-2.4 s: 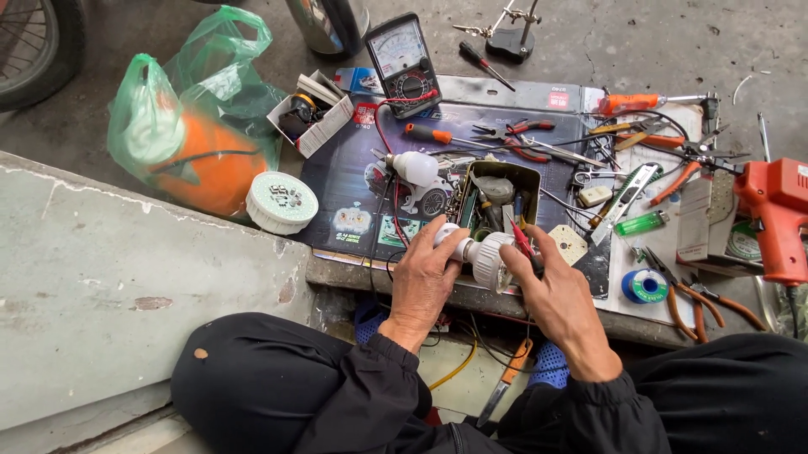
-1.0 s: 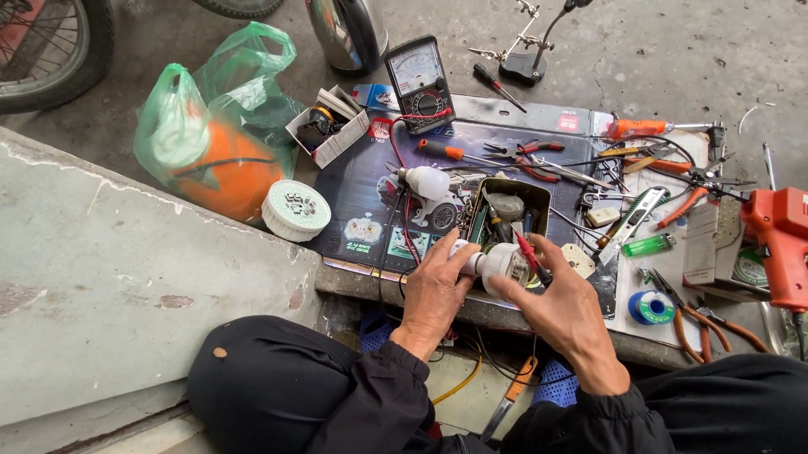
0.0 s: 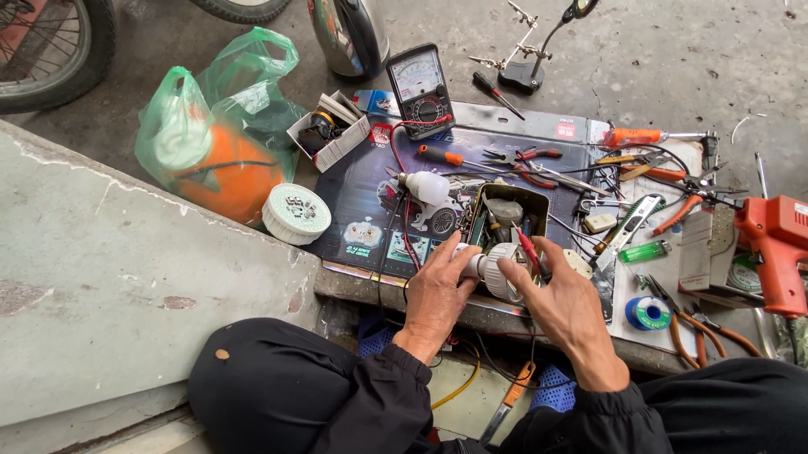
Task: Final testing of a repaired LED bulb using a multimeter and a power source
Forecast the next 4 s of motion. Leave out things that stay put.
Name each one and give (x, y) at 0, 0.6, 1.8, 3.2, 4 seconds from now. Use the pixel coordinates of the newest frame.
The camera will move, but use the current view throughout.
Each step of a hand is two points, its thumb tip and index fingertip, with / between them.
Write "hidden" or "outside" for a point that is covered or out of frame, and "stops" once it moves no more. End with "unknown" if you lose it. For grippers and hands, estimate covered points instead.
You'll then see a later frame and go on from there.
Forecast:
white ribbed LED bulb without cover: (499, 270) (497, 264) (397, 156) (433, 83) outside
white corded lamp socket: (465, 260) (471, 258) (441, 196) (444, 181) (259, 57)
black plug with cord: hidden hidden hidden (522, 122) (673, 180)
red and black multimeter probes: (529, 251) (528, 247) (565, 251) stops
left hand: (476, 281)/(479, 250) (477, 286)/(483, 250) (442, 183)/(421, 180) (429, 149)/(469, 142) (267, 35)/(256, 38)
right hand: (497, 267)/(536, 240) (499, 281)/(540, 234) (443, 301)/(449, 257) (622, 68)/(569, 91) (671, 205)/(667, 211)

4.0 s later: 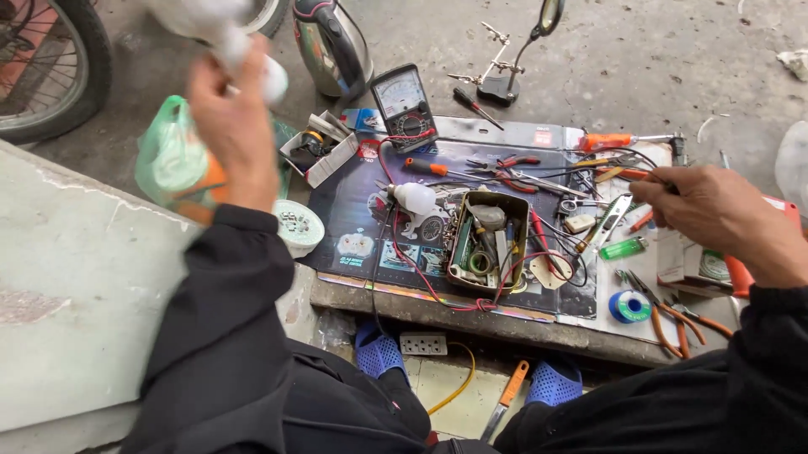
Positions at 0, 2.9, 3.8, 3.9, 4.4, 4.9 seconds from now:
white ribbed LED bulb without cover: (202, 15) (378, 191) stops
white corded lamp socket: (256, 73) (365, 219) stops
black plug with cord: (635, 175) (649, 141) (487, 274) (486, 278) (491, 283) (465, 322)
white power strip with yellow cord: (423, 343) (424, 336) (415, 354) (415, 351) (443, 349) (410, 352)
left hand: (263, 54)/(254, 57) (415, 346)/(410, 338) (405, 354)/(402, 346) (415, 364)/(400, 342) (451, 351)/(428, 330) (365, 305)/(407, 289)
right hand: (634, 198)/(632, 204) (643, 205)/(617, 189) (492, 289)/(488, 272) (490, 292)/(486, 274) (493, 293)/(490, 278) (468, 337)/(467, 319)

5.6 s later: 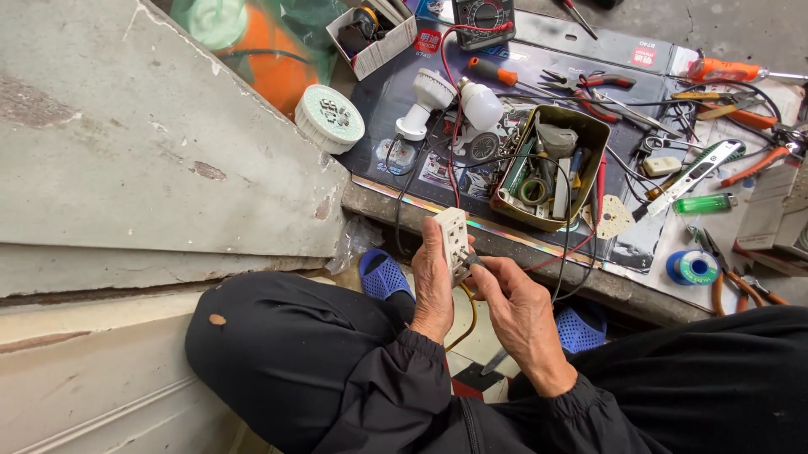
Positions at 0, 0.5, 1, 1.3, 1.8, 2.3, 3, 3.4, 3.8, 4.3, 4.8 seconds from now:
black plug with cord: (472, 261) (472, 265) (469, 272) (471, 271) (470, 255) (473, 245) (474, 246) (473, 247) (474, 247) (470, 248) (484, 277)
white power strip with yellow cord: (453, 243) (457, 247) (465, 248) (470, 247) (467, 232) (472, 222) (464, 221) (460, 224) (465, 223) (464, 225) (441, 240)
left hand: (423, 225)/(465, 221) (436, 228)/(471, 231) (453, 232)/(473, 240) (460, 236)/(479, 246) (447, 218)/(480, 224) (442, 194)/(476, 221) (431, 186)/(476, 216) (426, 190)/(471, 216) (439, 193)/(478, 222) (441, 201)/(472, 227) (405, 212)/(432, 222)
right hand: (475, 276)/(472, 266) (476, 278)/(475, 274) (475, 281)/(473, 284) (476, 281)/(474, 283) (473, 261)/(474, 256) (468, 250)/(476, 248) (466, 251)/(477, 249) (464, 253)/(476, 250) (464, 252)/(477, 250) (463, 255)/(478, 249) (481, 284)/(496, 285)

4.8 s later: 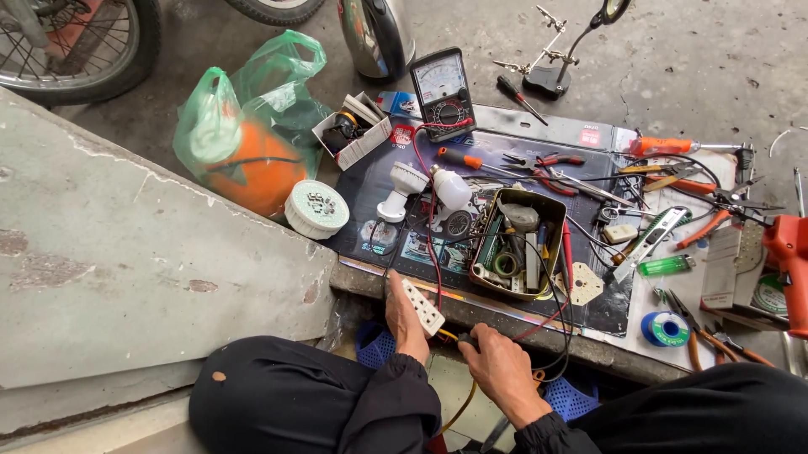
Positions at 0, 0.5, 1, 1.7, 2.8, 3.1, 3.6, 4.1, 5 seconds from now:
white ribbed LED bulb without cover: (408, 179) (408, 179) (414, 179) (497, 245) (500, 254) (497, 252) (497, 256) (497, 255) (524, 251)
white corded lamp socket: (393, 207) (393, 207) (401, 200) (454, 246) (460, 255) (460, 253) (460, 253) (462, 254) (395, 222)
white power strip with yellow cord: (422, 306) (449, 336) stops
left hand: (387, 280)/(415, 287) (403, 257)/(383, 248) (411, 209)/(395, 205) (472, 269)/(464, 231) (469, 265)/(470, 237) (467, 265)/(468, 236) (468, 268)/(468, 238) (467, 267)/(468, 237) (415, 225)/(391, 201)
right hand: (464, 347)/(479, 347) (469, 358)/(479, 358) (511, 306)/(507, 293) (476, 269)/(513, 215) (489, 273)/(518, 216) (487, 278)/(522, 213) (494, 250)/(519, 232) (494, 280)/(505, 223) (512, 284)/(539, 206)

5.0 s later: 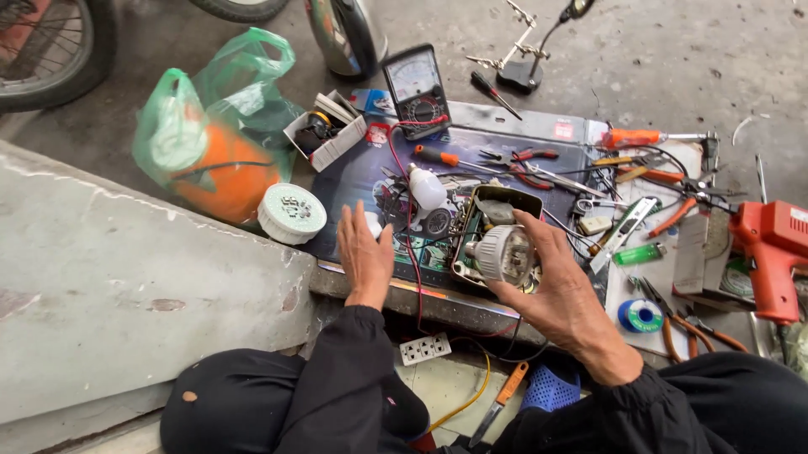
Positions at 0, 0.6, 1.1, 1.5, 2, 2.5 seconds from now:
white ribbed LED bulb without cover: (504, 255) (447, 293) (444, 292) stops
white corded lamp socket: (371, 226) (342, 225) stops
left hand: (392, 228)/(366, 203) (419, 296)/(442, 277) (430, 310)/(424, 266) (432, 308)/(422, 270) stops
right hand: (492, 288)/(517, 206) (442, 336)/(473, 270) (441, 332)/(465, 271) (438, 334)/(461, 270) stops

